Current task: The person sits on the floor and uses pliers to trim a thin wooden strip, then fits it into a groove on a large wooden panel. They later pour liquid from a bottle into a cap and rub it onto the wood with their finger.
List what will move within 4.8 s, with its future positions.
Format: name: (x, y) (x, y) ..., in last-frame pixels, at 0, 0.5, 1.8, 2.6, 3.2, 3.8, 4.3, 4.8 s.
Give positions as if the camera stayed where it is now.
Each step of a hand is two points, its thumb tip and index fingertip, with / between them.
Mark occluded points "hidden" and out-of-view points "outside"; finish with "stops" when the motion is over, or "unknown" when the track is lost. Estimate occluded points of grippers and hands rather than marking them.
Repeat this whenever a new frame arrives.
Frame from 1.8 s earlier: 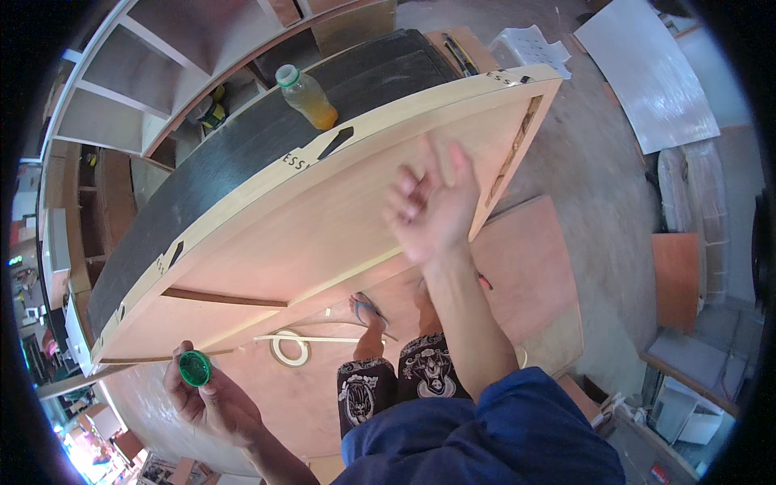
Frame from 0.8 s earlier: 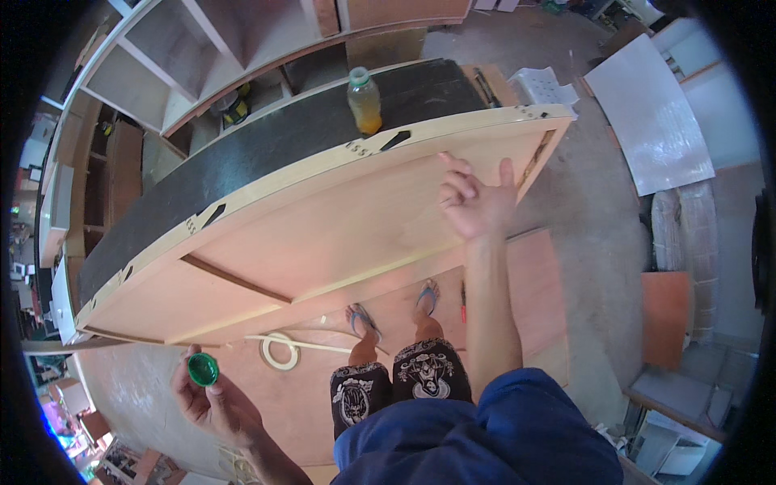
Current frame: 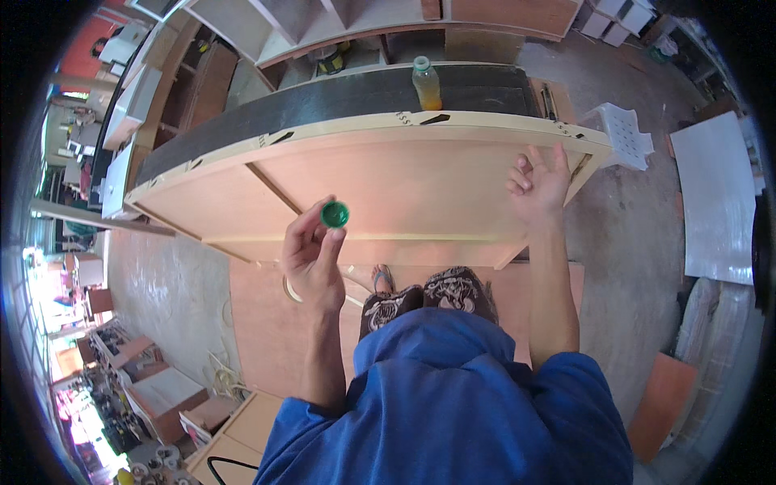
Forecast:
green bottle cap: (335, 215) (362, 221) (313, 221) (309, 205) (273, 223) (197, 277) (198, 280) (206, 287)
left hand: (334, 230)/(315, 207) (360, 234)/(359, 205) (303, 227)/(317, 209) (312, 219)/(299, 192) (268, 235)/(251, 205) (201, 286)/(185, 270) (200, 291)/(186, 273) (209, 295)/(195, 278)
right hand: (551, 144)/(520, 142) (407, 255)/(366, 231) (324, 260)/(312, 228) (364, 219)/(349, 196) (356, 235)/(344, 191) (376, 168)/(384, 148) (411, 161)/(400, 146) (431, 161)/(411, 149)

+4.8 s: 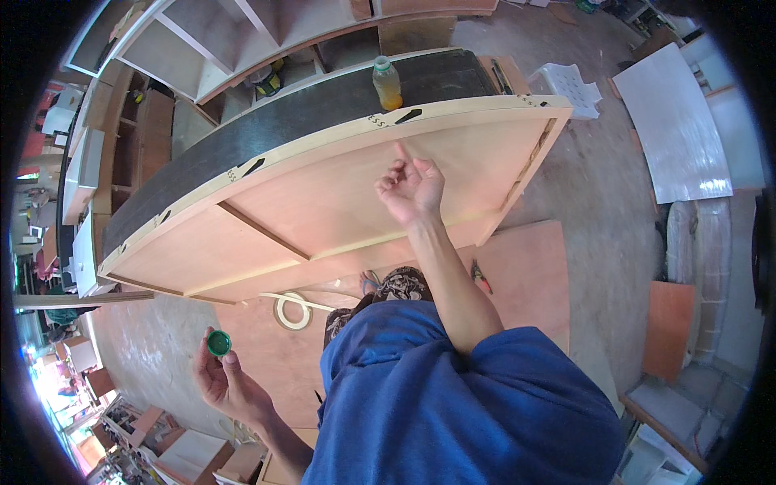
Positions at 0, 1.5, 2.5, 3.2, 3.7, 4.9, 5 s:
green bottle cap: (218, 343) (204, 348) (217, 373) (280, 281) (286, 276) (269, 277) (269, 276)
clear plastic bottle of amber liquid: (387, 85) (387, 85) (387, 85) (322, 124) (266, 268) (204, 310) (202, 310)
left hand: (225, 351)/(203, 337) (212, 358)/(190, 346) (225, 381)/(204, 373) (295, 297)/(241, 279) (310, 294)/(242, 250) (290, 297)/(237, 261) (291, 297)/(237, 260)
right hand: (408, 157)/(385, 150) (439, 135)/(421, 137) (401, 95)/(412, 45) (357, 130)/(285, 94) (338, 175)/(240, 204) (277, 179)/(196, 220) (279, 180)/(195, 218)

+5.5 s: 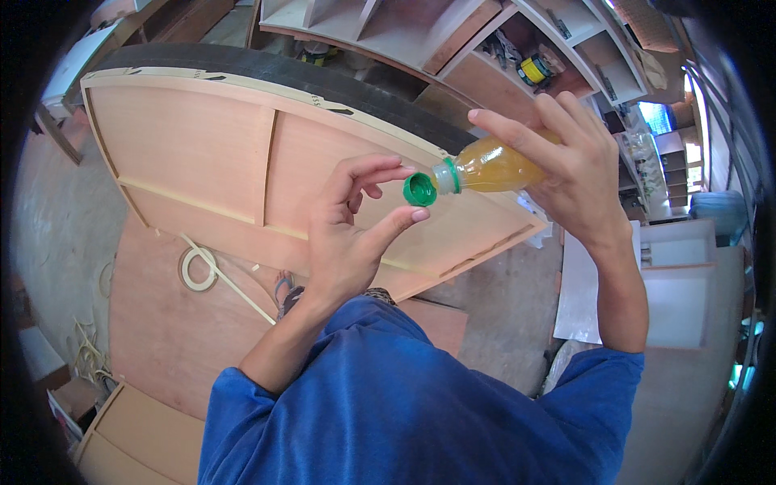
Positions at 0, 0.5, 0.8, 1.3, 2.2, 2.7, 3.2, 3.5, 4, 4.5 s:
green bottle cap: (420, 190) (411, 185) (411, 183) (470, 172) (464, 153) (412, 155) (410, 168) (312, 206) (243, 277) (300, 199)
clear plastic bottle of amber liquid: (495, 164) (483, 180) (473, 201) (488, 210) (500, 193) (578, 166) (556, 81) (465, 108) (426, 118) (425, 119)
left hand: (423, 216)/(394, 160) (411, 210)/(379, 154) (416, 208)/(387, 154) (468, 201)/(452, 129) (463, 177)/(449, 111) (413, 170)/(395, 122) (408, 176)/(391, 143) (325, 217)/(278, 172) (263, 288)/(197, 260) (307, 216)/(259, 174)
right hand: (527, 150)/(478, 117) (475, 191)/(466, 135) (437, 214)/(450, 157) (436, 225)/(454, 174) (424, 215)/(443, 157) (486, 177)/(507, 122) (513, 80)/(514, 45) (440, 119)/(441, 99) (412, 137)/(404, 101) (487, 115)/(489, 105)

